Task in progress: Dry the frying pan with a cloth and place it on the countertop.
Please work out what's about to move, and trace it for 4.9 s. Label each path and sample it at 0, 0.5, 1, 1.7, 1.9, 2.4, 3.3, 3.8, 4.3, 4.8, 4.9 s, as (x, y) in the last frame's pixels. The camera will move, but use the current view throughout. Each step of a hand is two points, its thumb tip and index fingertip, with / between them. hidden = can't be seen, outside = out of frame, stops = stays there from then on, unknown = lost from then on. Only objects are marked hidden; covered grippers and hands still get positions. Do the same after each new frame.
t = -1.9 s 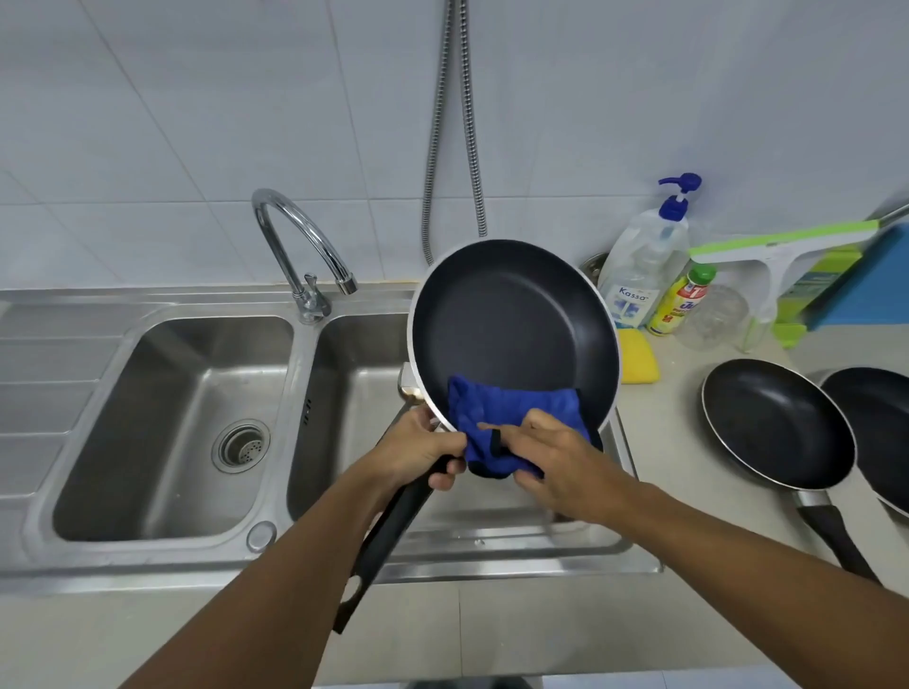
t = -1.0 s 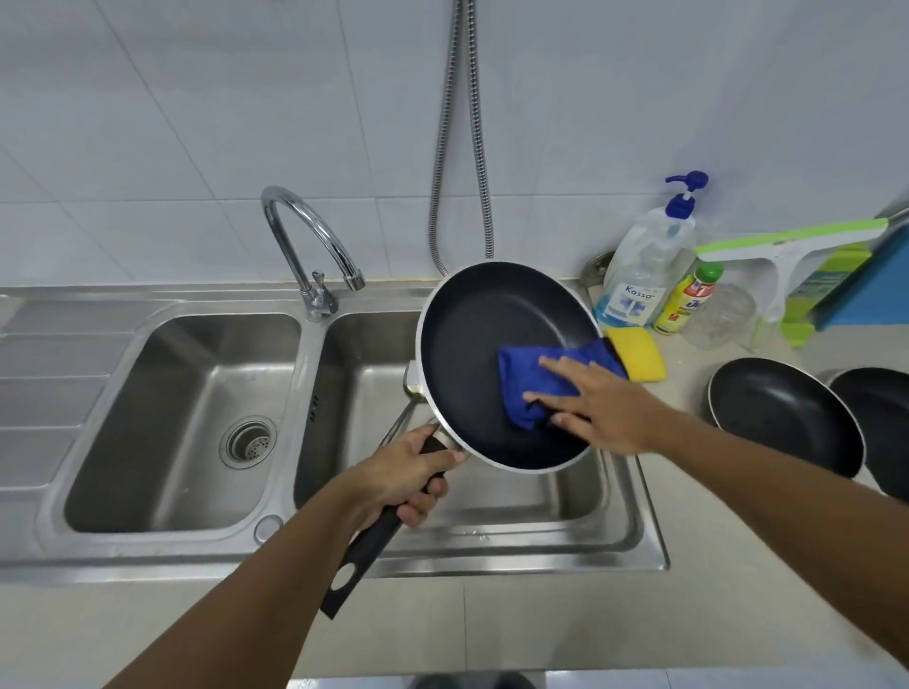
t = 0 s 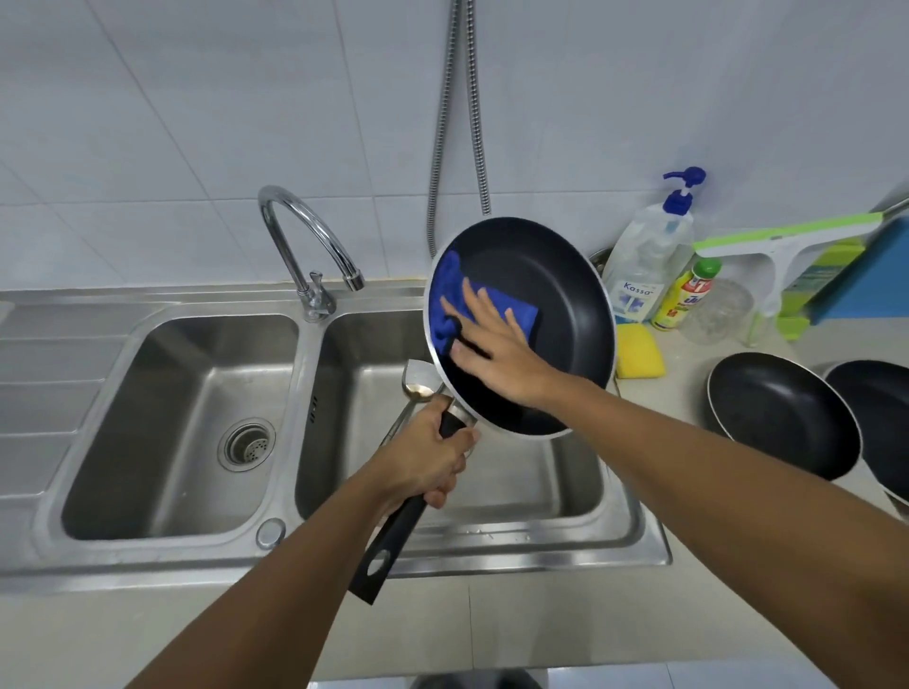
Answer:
black frying pan with silver rim: (520, 327) (534, 334) (568, 318) (597, 352) (558, 358) (550, 387) (665, 384) outside outside outside outside
blue cloth: (476, 308) (605, 329) (514, 398) (504, 352) (578, 420) (681, 484) (668, 484) stops
left hand: (476, 426)/(475, 417) (471, 436)/(477, 412) (491, 418)/(487, 418) (519, 449)/(515, 437) (484, 446)/(485, 437) (494, 472)/(485, 476) (616, 486)/(602, 489) outside outside outside outside
right hand: (451, 348)/(441, 303) (609, 374)/(593, 366) (523, 421)/(512, 402) (527, 371)/(508, 342) (610, 444)/(563, 425) (634, 452)/(662, 414) (720, 415)/(700, 400) outside outside outside outside

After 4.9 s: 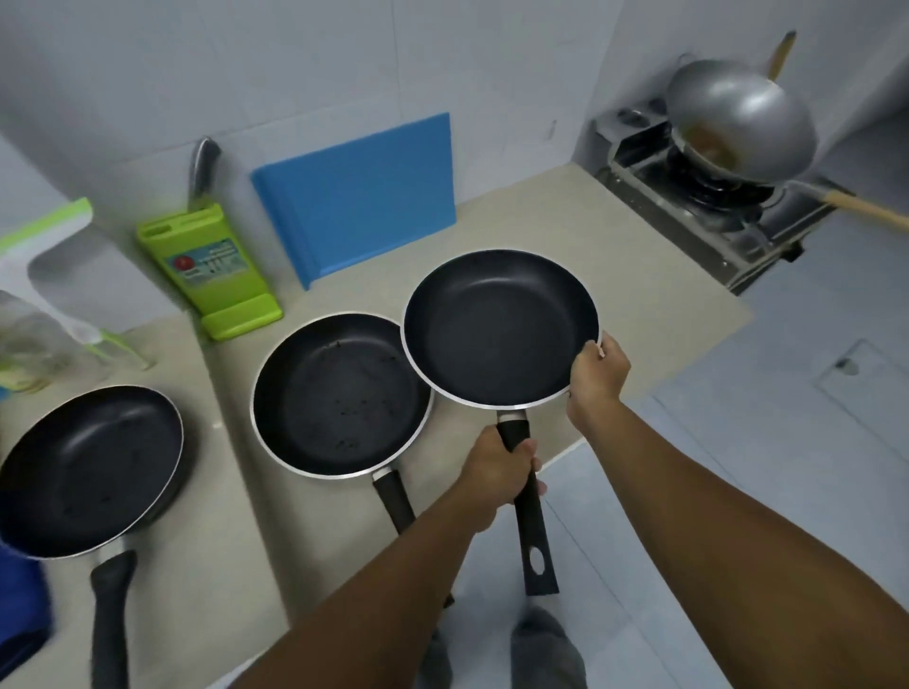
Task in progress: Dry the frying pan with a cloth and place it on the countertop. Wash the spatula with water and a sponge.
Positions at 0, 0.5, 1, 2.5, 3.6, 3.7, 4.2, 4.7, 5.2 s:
black frying pan with silver rim: (501, 330) (526, 305) (528, 300) (540, 310) hidden hidden hidden hidden hidden
left hand: (528, 435)/(524, 437) (584, 390)/(564, 386) (589, 381)/(568, 378) (343, 405)/(298, 385) outside outside outside outside outside
right hand: (588, 352)/(580, 329) (586, 313)/(576, 302) (581, 304)/(568, 292) (399, 349)/(363, 333) outside outside outside outside outside

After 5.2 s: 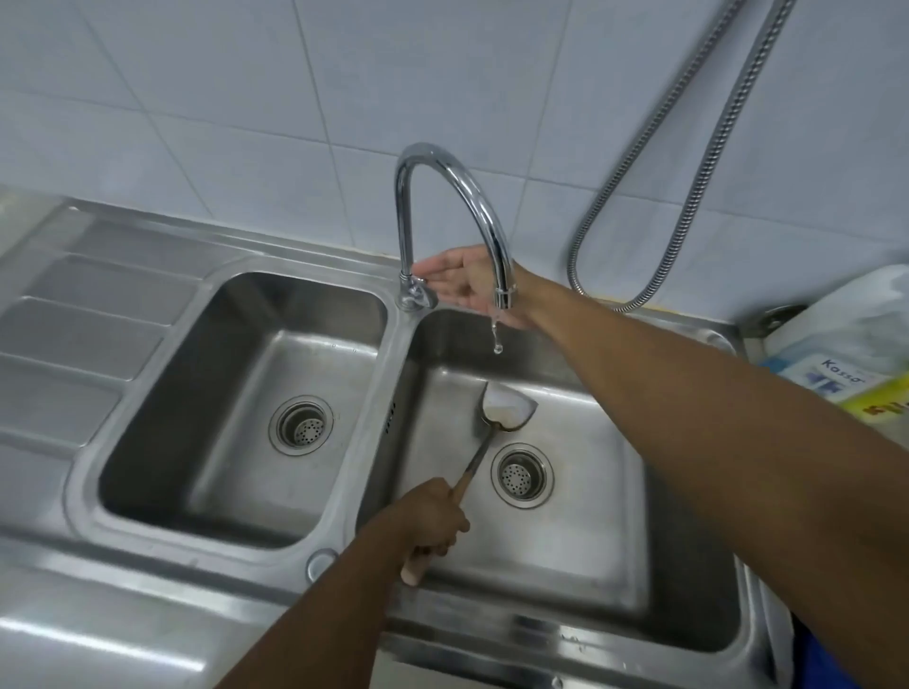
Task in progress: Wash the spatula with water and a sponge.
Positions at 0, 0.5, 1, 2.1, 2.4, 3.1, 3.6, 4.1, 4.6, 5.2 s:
metal spatula with wooden handle: (472, 469) (477, 436) (482, 426) (518, 446) (542, 449) (542, 421) (542, 403) (547, 432) (554, 425) (540, 451)
yellow sponge: (806, 446) (806, 446) (806, 446) (803, 437) (754, 425) (625, 339) (627, 324) (596, 363) (663, 287) (609, 374)
left hand: (462, 516)/(458, 507) (471, 449)/(464, 468) (481, 437)/(479, 450) (513, 450)/(519, 478) (550, 455)/(545, 473) (544, 438)/(535, 452) (542, 418)/(528, 435) (554, 430)/(559, 467) (563, 420)/(567, 462) (574, 437)/(586, 448)
right hand: (446, 274)/(417, 277) (494, 279)/(467, 267) (495, 413)/(484, 408) (756, 436)/(793, 421) (745, 427)/(771, 420) (635, 342)/(626, 355) (638, 336)/(626, 323) (604, 372)/(584, 357) (658, 314)/(640, 296) (609, 389)/(587, 374)

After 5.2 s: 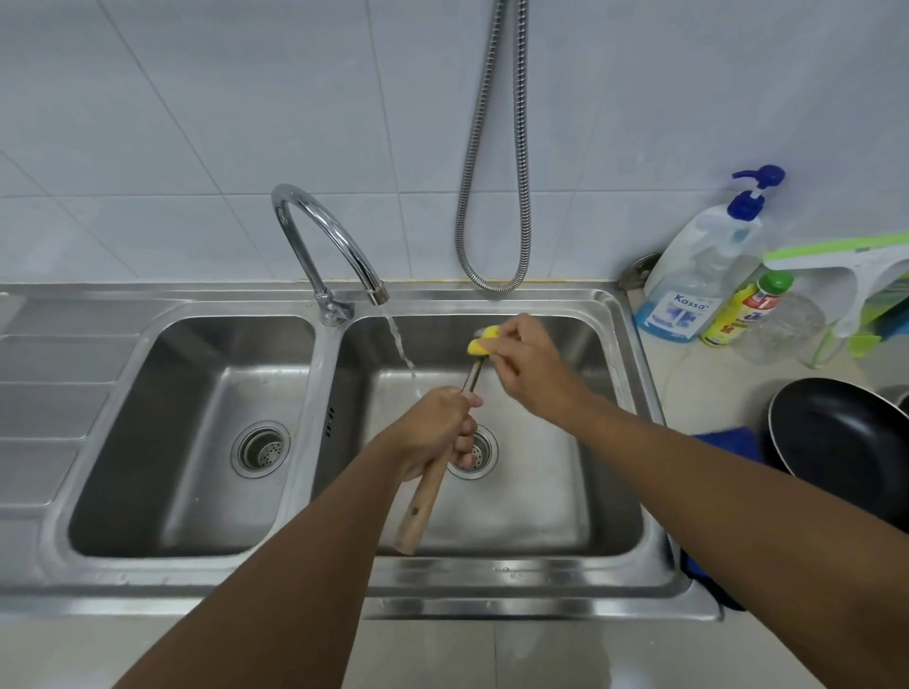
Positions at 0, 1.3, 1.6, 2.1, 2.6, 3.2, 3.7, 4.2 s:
metal spatula with wooden handle: (454, 419) (387, 396) (389, 405) (389, 408) (383, 407) (382, 428) (379, 421) (370, 417)
yellow sponge: (484, 341) (694, 382) stops
left hand: (466, 399)/(479, 406) (387, 391)/(399, 396) (395, 405)/(396, 414) (397, 422)/(398, 414) (375, 411)/(392, 434) (383, 428)/(406, 455) (377, 443)/(374, 435) (365, 443)/(363, 446)
right hand: (495, 354)/(475, 345) (435, 356)/(430, 360) (401, 379)/(399, 378) (435, 348)/(439, 357) (406, 351)/(436, 324) (435, 348)/(432, 347) (407, 352)/(412, 351) (431, 356)/(415, 356)

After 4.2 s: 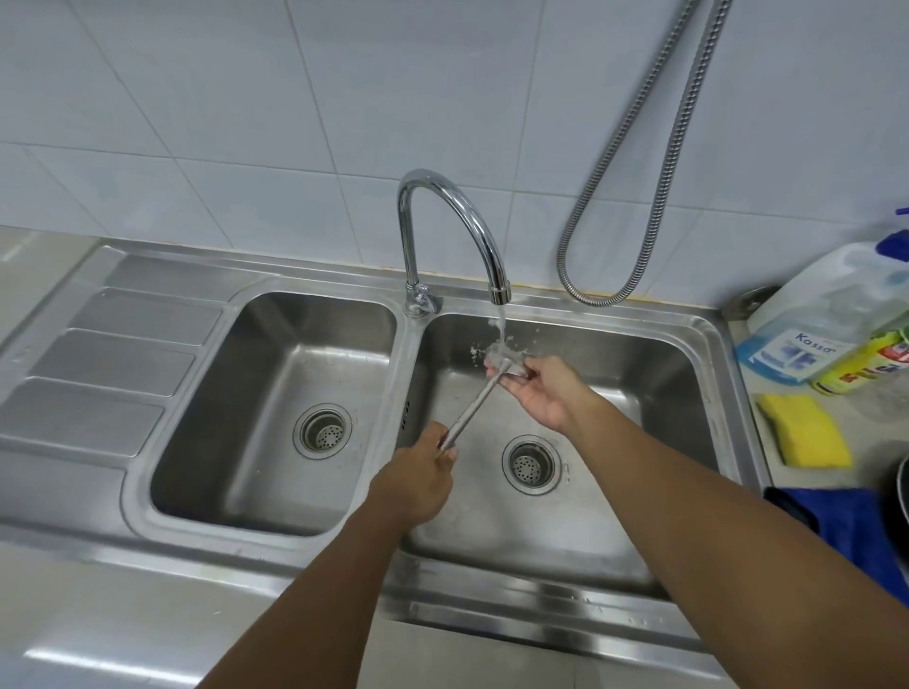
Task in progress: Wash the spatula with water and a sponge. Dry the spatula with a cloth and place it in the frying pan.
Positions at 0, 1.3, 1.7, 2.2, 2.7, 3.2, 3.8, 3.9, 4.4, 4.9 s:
blue cloth: (847, 528) (847, 528) (847, 528) (847, 528) (846, 582) (730, 455) (715, 506) (736, 438) (749, 340) (765, 359)
metal spatula with wooden handle: (463, 419) (477, 419) (561, 432) (613, 467) (701, 466) (722, 482) (649, 458) (652, 447) (724, 448) (739, 451)
left hand: (456, 445)/(452, 448) (466, 443)/(467, 450) (540, 441)/(536, 457) (589, 491)/(589, 511) (679, 486)/(662, 515) (703, 494)/(708, 510) (630, 474)/(636, 500) (628, 468)/(631, 493) (689, 464)/(678, 505) (706, 462)/(704, 507)
right hand: (522, 364)/(504, 361) (519, 337)/(502, 329) (598, 402)/(576, 405) (616, 456)/(613, 425) (749, 541)/(801, 496) (747, 490)/(724, 427) (741, 478)/(699, 432) (777, 435)/(744, 381) (747, 398)/(729, 339) (767, 407)/(753, 344)

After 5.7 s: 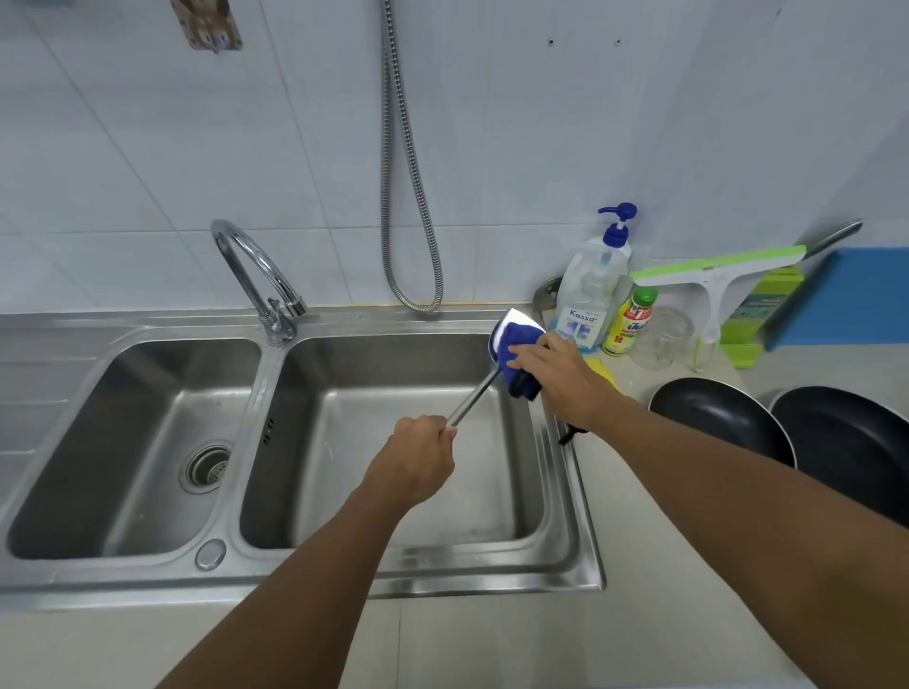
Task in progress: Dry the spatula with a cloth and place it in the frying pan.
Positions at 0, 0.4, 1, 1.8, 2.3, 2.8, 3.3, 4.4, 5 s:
blue cloth: (523, 358) (524, 367) (518, 359) (476, 410) (487, 362) (487, 323) (488, 311) (541, 331) (583, 435)
metal spatula with wooden handle: (469, 403) (458, 398) (442, 396) (436, 423) (445, 408) (445, 398) (442, 393) stops
left hand: (443, 422)/(436, 451) (433, 421)/(430, 448) (421, 419)/(422, 443) (432, 414)/(443, 431) (434, 406)/(442, 431) (436, 401)/(435, 433) (429, 406)/(410, 449) (426, 387)/(418, 433) (409, 409)/(425, 435)
right hand: (549, 396)/(518, 371) (547, 400)/(515, 380) (530, 383)/(503, 353) (503, 414)/(460, 381) (514, 382)/(475, 353) (515, 356)/(482, 326) (511, 333)/(474, 305) (556, 332)/(527, 289) (589, 395)/(550, 371)

